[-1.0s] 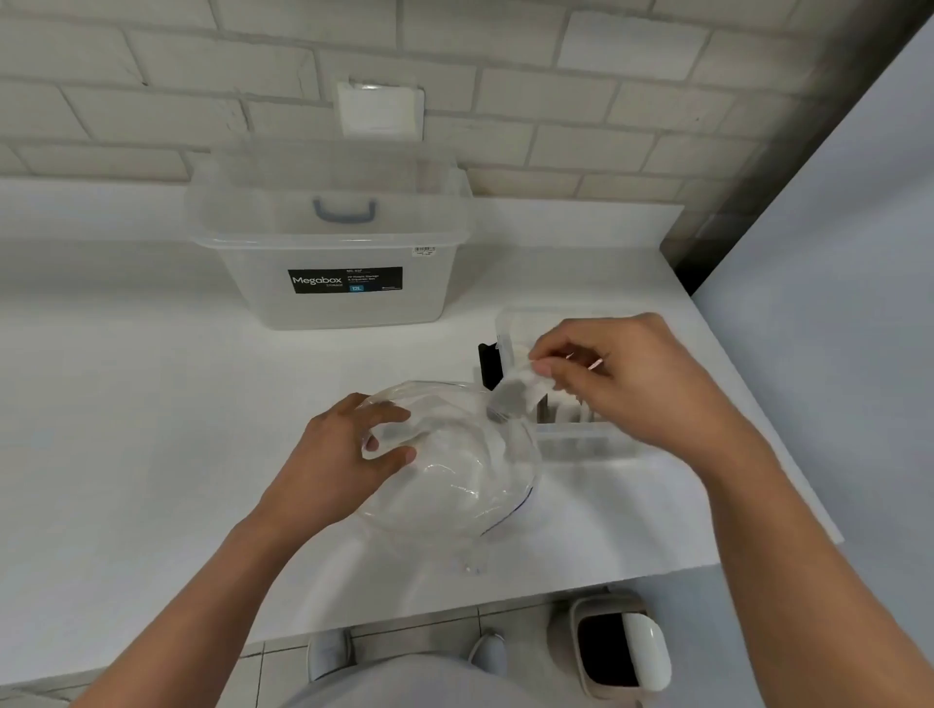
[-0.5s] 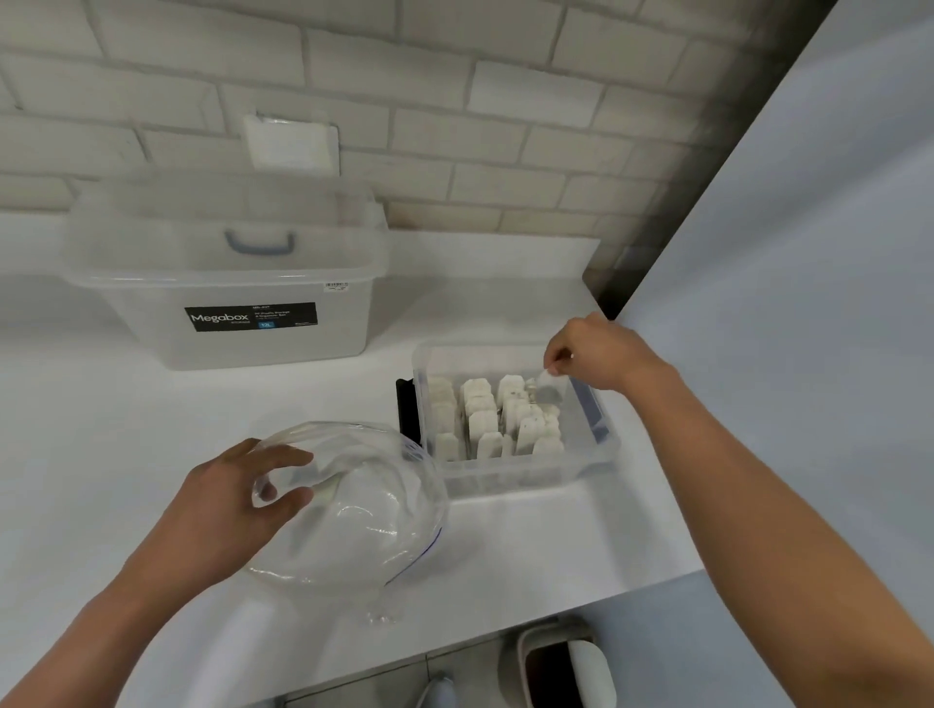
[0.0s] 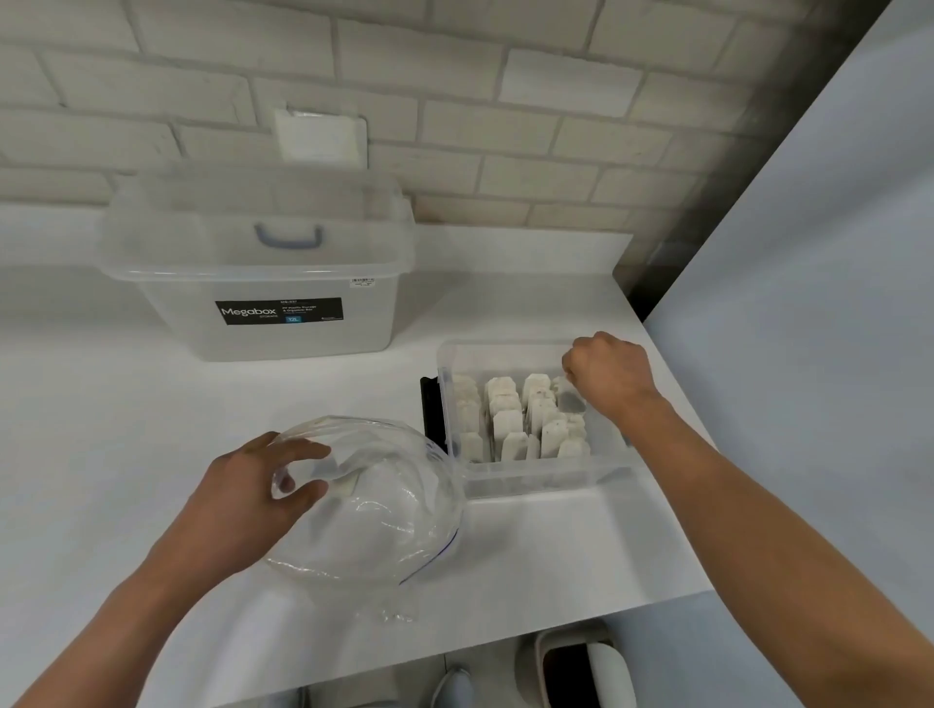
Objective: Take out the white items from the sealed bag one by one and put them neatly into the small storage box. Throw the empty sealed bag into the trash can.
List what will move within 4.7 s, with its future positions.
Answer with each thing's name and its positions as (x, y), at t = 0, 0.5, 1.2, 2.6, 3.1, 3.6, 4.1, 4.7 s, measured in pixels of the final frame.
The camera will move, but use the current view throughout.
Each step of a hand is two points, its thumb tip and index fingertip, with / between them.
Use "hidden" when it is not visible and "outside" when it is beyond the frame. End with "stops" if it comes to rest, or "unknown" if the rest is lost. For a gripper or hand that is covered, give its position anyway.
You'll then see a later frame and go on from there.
clear zip bag: (368, 504) (358, 498) (351, 498) (366, 494) (338, 473) (296, 483) (267, 492) (260, 480)
white tea bag: hidden hidden hidden (421, 429) (576, 418) stops
left hand: (323, 485)/(335, 452) (303, 470)/(330, 434) (288, 465)/(311, 418) (308, 464)/(322, 432) (270, 463)/(298, 442) (238, 465)/(257, 447) (169, 482)/(174, 441) (503, 465)/(455, 393)
right hand: (600, 382)/(585, 381) (334, 494)/(317, 495) (344, 473)/(342, 474) (444, 416)/(431, 401) (590, 393)/(579, 401) (599, 398)/(586, 391) (616, 371)/(616, 366) (600, 465)/(636, 398)

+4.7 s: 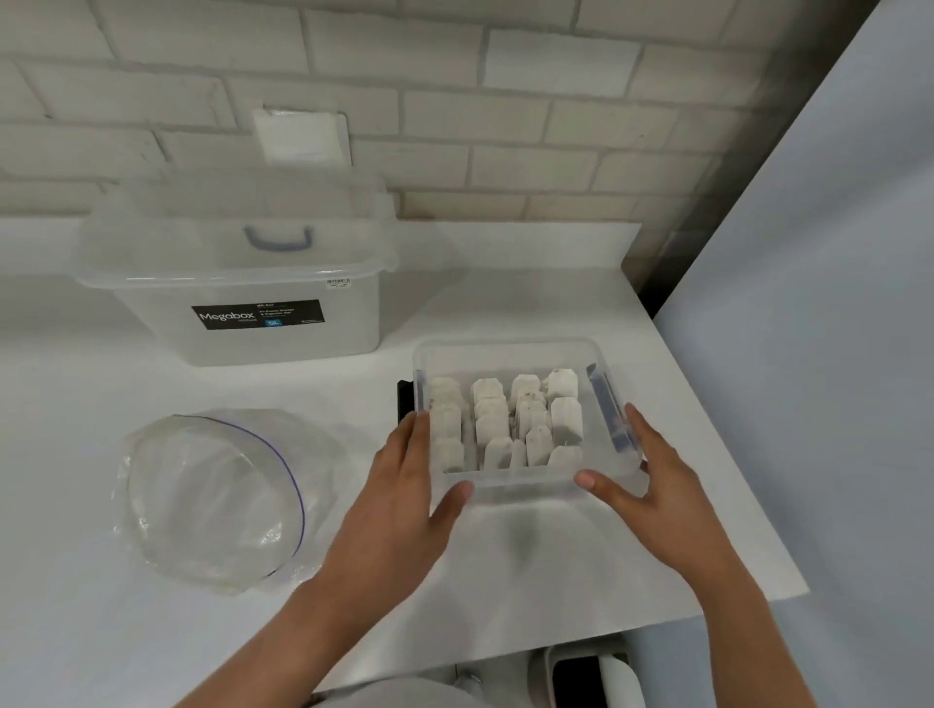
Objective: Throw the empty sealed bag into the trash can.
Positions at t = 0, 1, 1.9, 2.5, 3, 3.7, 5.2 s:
clear zip bag: (219, 499) (219, 499) (219, 499) (240, 487) (294, 521) outside (588, 696)
small clear storage box: (521, 419) (499, 273) (491, 277) (491, 277) (491, 277) (491, 277) hidden
left hand: (469, 476)/(423, 398) (462, 275)/(428, 242) (319, 304)/(351, 273) (203, 565)/(210, 420) (285, 555)/(316, 471) outside/(582, 643) (535, 697)/(568, 685)
right hand: (582, 475)/(628, 402) (540, 272)/(576, 244) (428, 449)/(435, 371) (225, 558)/(291, 467) (324, 521)/(297, 494) outside/(525, 699) outside

